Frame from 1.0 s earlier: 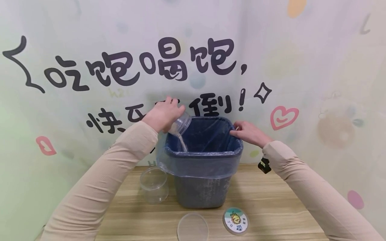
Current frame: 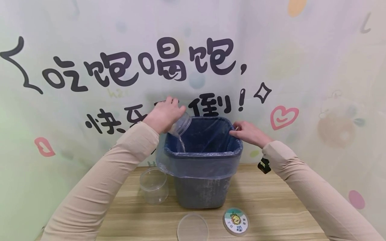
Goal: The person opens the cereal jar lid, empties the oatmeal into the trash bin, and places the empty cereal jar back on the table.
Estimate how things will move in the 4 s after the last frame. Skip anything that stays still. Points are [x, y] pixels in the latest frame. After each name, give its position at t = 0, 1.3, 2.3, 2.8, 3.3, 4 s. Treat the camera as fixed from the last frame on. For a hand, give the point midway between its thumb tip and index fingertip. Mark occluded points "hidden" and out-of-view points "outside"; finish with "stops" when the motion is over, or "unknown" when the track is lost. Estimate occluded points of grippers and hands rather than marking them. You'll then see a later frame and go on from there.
clear plastic cereal jar: [179, 122] [182, 121] [186, 121] [190, 119] [188, 120] [184, 121]
left hand: [173, 116] [179, 110] [181, 109] [186, 109] unknown

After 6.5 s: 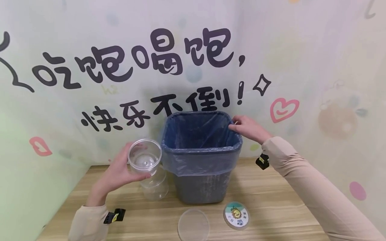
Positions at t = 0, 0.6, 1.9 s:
clear plastic cereal jar: [145, 158] [149, 180] [157, 206]
left hand: [147, 160] [151, 180] [156, 205]

